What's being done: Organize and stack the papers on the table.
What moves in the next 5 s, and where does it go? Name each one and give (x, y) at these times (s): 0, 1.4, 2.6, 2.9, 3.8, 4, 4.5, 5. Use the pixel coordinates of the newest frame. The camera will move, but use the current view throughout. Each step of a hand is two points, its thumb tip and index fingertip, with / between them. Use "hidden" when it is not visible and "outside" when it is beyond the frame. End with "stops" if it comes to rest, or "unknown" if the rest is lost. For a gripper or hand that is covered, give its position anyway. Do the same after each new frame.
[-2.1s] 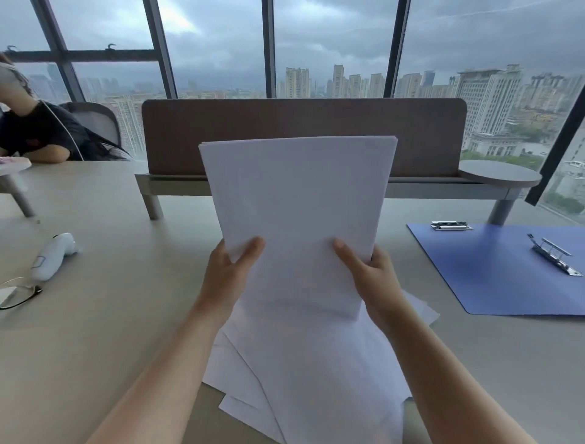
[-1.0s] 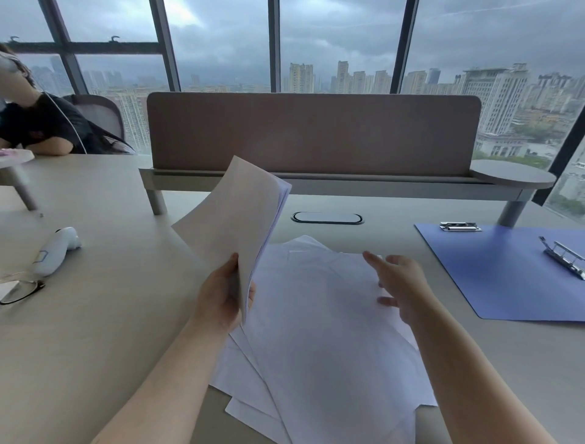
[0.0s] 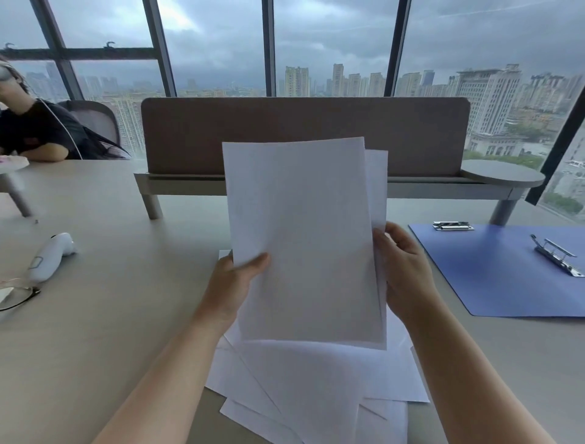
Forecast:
stack of white papers: (302, 243) (220, 229) (241, 218) (309, 279) (275, 254) (272, 253) (279, 255) (290, 252)
white paper sheet: (306, 380) (304, 339) (307, 334) (344, 375) hidden hidden hidden hidden
white paper sheet: hidden hidden hidden (393, 365) (393, 365) (315, 323) (337, 325) (341, 329)
left hand: (268, 257)/(272, 248) (232, 260)/(233, 259) (237, 254)/(241, 259) (264, 285)/(269, 280) (251, 271)/(249, 266) (243, 270)/(245, 270) (242, 264)/(245, 258) (253, 265)/(260, 258)
right hand: (371, 228)/(360, 230) (323, 301)/(356, 266) (349, 259)/(347, 264) (362, 240)/(367, 243) (373, 252)/(384, 261) (362, 262)/(369, 272) (384, 264)/(376, 259) (387, 270)/(374, 267)

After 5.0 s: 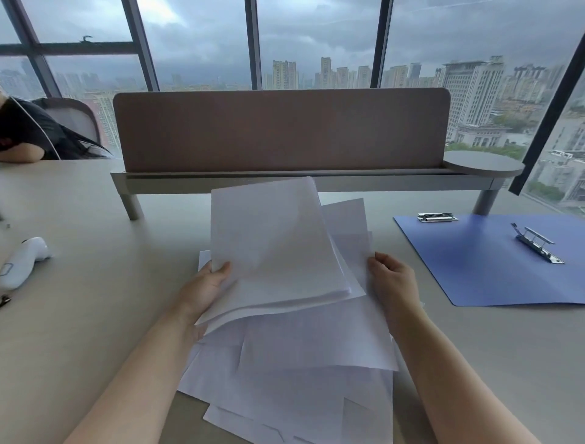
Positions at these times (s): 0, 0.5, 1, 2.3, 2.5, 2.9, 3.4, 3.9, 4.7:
stack of white papers: (272, 249) (304, 283) (296, 282) (266, 292) (252, 257) (246, 244) (288, 275) (299, 244) (290, 227)
white paper sheet: (324, 325) (310, 372) hidden hidden hidden hidden hidden hidden hidden
white paper sheet: (270, 394) (270, 394) (270, 394) (270, 394) (270, 394) (268, 347) (358, 307) hidden hidden
left hand: (234, 263)/(242, 256) (261, 267)/(270, 262) (253, 277)/(248, 242) (222, 288)/(230, 277) (218, 279)/(222, 273) (217, 277)/(219, 270) (240, 265)/(249, 256) (239, 238)/(237, 222) (250, 237)/(254, 226)
right hand: (371, 264)/(357, 261) (364, 267)/(352, 260) (374, 263)/(363, 263) (370, 236)/(352, 247) (384, 241)/(362, 257) (317, 312)/(312, 298) (348, 272)/(334, 265) (342, 234)/(337, 226) (330, 253)/(321, 257)

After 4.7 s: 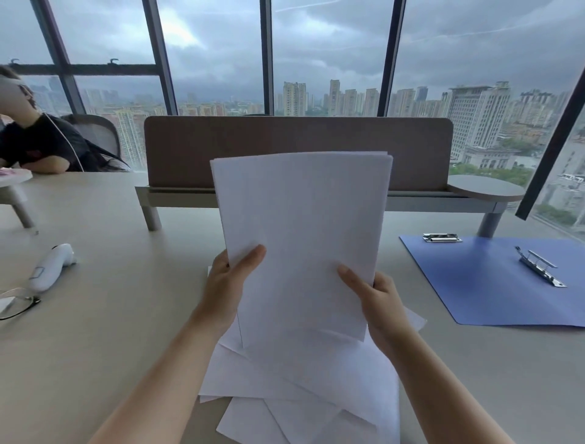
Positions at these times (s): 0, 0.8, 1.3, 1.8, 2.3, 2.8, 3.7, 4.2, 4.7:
stack of white papers: (303, 243) (297, 231) (220, 233) (241, 228) (295, 254) (303, 240) (222, 239) (258, 245) (283, 234)
white paper sheet: (334, 371) (334, 371) (307, 330) (320, 337) (308, 343) hidden hidden hidden hidden
white paper sheet: (242, 375) (242, 375) (242, 375) (242, 375) (242, 375) (242, 375) (242, 375) (277, 349) (358, 234)
left hand: (268, 250)/(271, 240) (264, 266)/(267, 263) (227, 272)/(229, 271) (238, 270)/(240, 265) (256, 274)/(261, 271) (263, 261)/(233, 239) (229, 269)/(241, 269) (240, 266)/(244, 264) (252, 259)/(252, 249)
right hand: (339, 268)/(331, 271) (326, 295)/(322, 302) (314, 308)/(343, 282) (329, 294)/(348, 292) (350, 271)/(341, 268) (337, 254)/(336, 249) (372, 253)/(349, 267) (325, 309)/(317, 312) (354, 255)/(339, 258)

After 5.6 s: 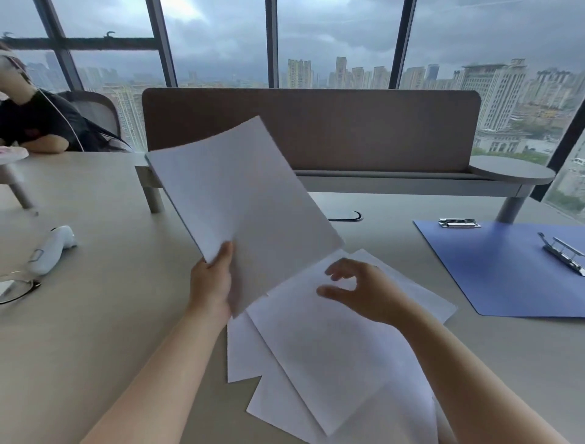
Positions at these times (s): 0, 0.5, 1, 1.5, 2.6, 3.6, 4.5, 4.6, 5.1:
stack of white papers: (242, 211) (235, 212) (222, 210) (223, 211) (303, 252) (319, 293) (267, 239) (268, 241) (313, 269)
white paper sheet: (324, 348) (326, 343) (329, 344) (329, 299) (359, 360) hidden hidden hidden hidden
white paper sheet: hidden hidden hidden hidden hidden hidden (337, 296) (335, 303) (318, 366)
left hand: (233, 243)/(239, 244) (234, 244)/(238, 250) (220, 244)/(227, 248) (221, 245)/(230, 248) (277, 269)/(287, 275) (284, 291)/(287, 280) (246, 267)/(247, 267) (246, 267)/(245, 266) (284, 280)/(284, 273)
right hand: (318, 290)/(326, 281) (306, 314)/(317, 273) (309, 302)/(340, 279) (373, 258)/(376, 266) (399, 319)/(415, 299) (380, 282)/(364, 268) (348, 284)/(375, 271) (364, 268)/(378, 269) (393, 347)/(409, 374)

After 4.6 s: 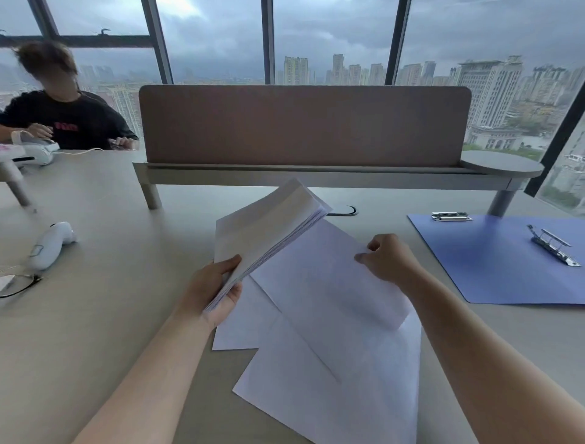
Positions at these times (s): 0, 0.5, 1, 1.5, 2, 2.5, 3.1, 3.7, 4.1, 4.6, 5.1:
stack of white papers: (263, 233) (308, 260) (323, 285) (308, 270) (326, 292) (336, 308) (320, 291) (318, 313) (319, 312) (319, 317) (320, 291)
white paper sheet: (329, 293) (312, 352) (314, 376) (318, 356) hidden hidden hidden hidden hidden hidden hidden
white paper sheet: (338, 394) (338, 394) (338, 394) (351, 404) (357, 402) hidden hidden hidden hidden hidden hidden
white paper sheet: (244, 320) (244, 320) (244, 320) (244, 320) (244, 320) (244, 320) (242, 356) hidden hidden hidden hidden
left hand: (242, 259)/(242, 258) (279, 270)/(279, 264) (286, 287)/(292, 274) (277, 280)/(280, 260) (284, 272)/(292, 264) (290, 270)/(270, 243) (264, 269)/(275, 259) (260, 245)/(256, 262) (258, 248)/(260, 261) (257, 251)/(258, 263) (283, 259)/(281, 262)
right hand: (357, 259)/(371, 259) (383, 331)/(398, 357) (431, 317)/(433, 323) (383, 322)/(377, 307) (388, 279)/(374, 278) (371, 299)/(365, 293) (351, 277)/(346, 272) (355, 285)/(356, 283) (355, 276)/(357, 271) (356, 286)/(360, 276) (363, 264)/(354, 243)

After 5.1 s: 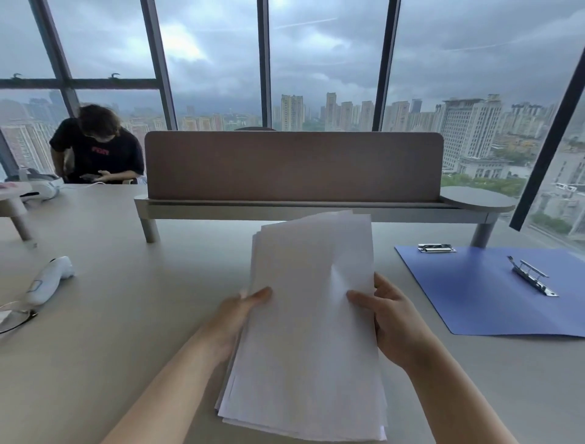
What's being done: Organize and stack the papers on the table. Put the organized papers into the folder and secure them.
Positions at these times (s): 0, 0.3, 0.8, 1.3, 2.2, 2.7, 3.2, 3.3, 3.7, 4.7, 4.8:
stack of white papers: (309, 325) (315, 262) (322, 288) (319, 272) (321, 274) (320, 273) (319, 259) (321, 246) (318, 260) (312, 287) (310, 286)
left hand: (274, 293)/(272, 296) (265, 248)/(267, 238) (278, 254)/(285, 249) (273, 239)/(283, 234) (273, 196)/(277, 185) (275, 198)/(285, 199) (291, 294)/(291, 280) (290, 284)/(291, 271) (291, 314)/(291, 298) (280, 306)/(287, 303) (279, 305)/(287, 302)
right hand: (348, 298)/(339, 278) (366, 252)/(362, 234) (371, 259)/(358, 259) (376, 254)/(358, 245) (381, 202)/(379, 187) (381, 200)/(365, 196) (348, 290)/(342, 300) (352, 281)/(344, 289) (336, 319)/(334, 316) (409, 302)/(427, 295) (414, 303)/(439, 302)

